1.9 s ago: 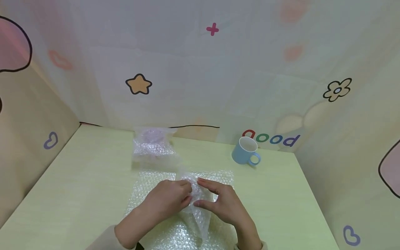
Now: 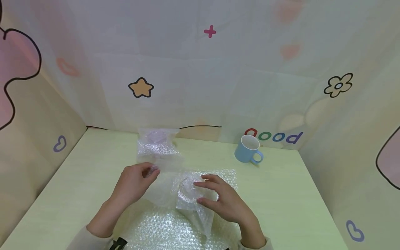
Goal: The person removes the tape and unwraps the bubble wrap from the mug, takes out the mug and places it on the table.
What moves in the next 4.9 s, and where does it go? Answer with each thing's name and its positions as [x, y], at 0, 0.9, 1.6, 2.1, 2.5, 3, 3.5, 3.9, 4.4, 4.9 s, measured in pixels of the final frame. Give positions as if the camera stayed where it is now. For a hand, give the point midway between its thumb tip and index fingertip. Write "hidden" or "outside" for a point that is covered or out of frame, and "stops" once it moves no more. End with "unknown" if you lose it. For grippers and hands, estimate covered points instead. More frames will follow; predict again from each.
left hand: [164, 168] [144, 172] [166, 176] [167, 178] stops

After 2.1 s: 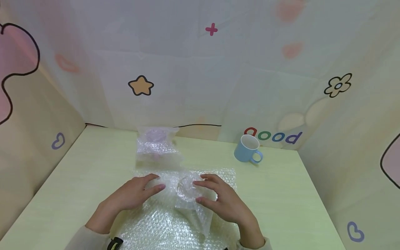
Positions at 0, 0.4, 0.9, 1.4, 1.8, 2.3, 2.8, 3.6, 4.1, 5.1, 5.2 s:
clear bubble wrap sheet: [186, 197] [186, 198] [187, 199] [187, 198] [189, 199] [188, 199] [192, 200] [195, 202] stops
right hand: [197, 187] [196, 187] [193, 186] [199, 183] [206, 181] [212, 182] [227, 188] [236, 199] [237, 203] [241, 201] [242, 200]

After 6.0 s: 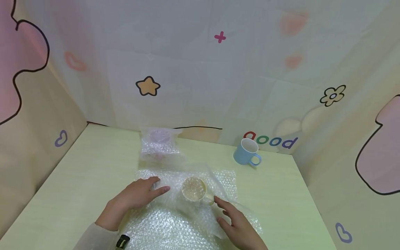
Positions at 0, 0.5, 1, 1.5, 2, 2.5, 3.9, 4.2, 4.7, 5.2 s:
left hand: [169, 180] [169, 180] [169, 180] [169, 180] [169, 179] [169, 180] [173, 177] [175, 178] [176, 183] [179, 193]
right hand: [217, 201] [221, 193] [219, 193] stops

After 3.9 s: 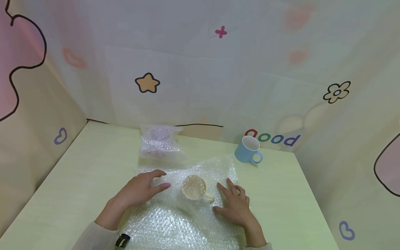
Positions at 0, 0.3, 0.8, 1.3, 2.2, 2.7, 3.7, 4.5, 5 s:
clear bubble wrap sheet: [197, 199] [196, 199] [195, 201] [193, 202] [190, 205] [190, 207] [189, 210] stops
left hand: [173, 175] [175, 177] [176, 182] [179, 192] [170, 208] [171, 206] [173, 218] [173, 221] unknown

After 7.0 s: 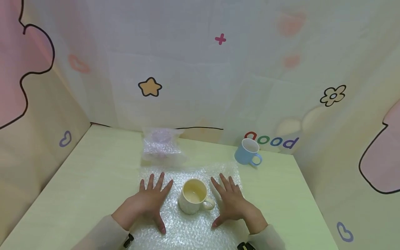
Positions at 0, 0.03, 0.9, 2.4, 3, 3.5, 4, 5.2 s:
left hand: [173, 199] [173, 199] [173, 200] [173, 200] [174, 201] [173, 200] [173, 201] [173, 213]

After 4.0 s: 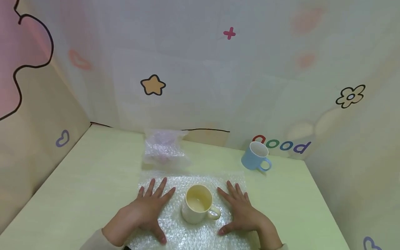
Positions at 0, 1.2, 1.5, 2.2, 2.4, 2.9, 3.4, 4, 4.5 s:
left hand: [175, 208] [175, 221] [174, 221] [178, 216] [179, 208] [177, 206] stops
right hand: [219, 204] [222, 215] [222, 215] [221, 210] [221, 204] stops

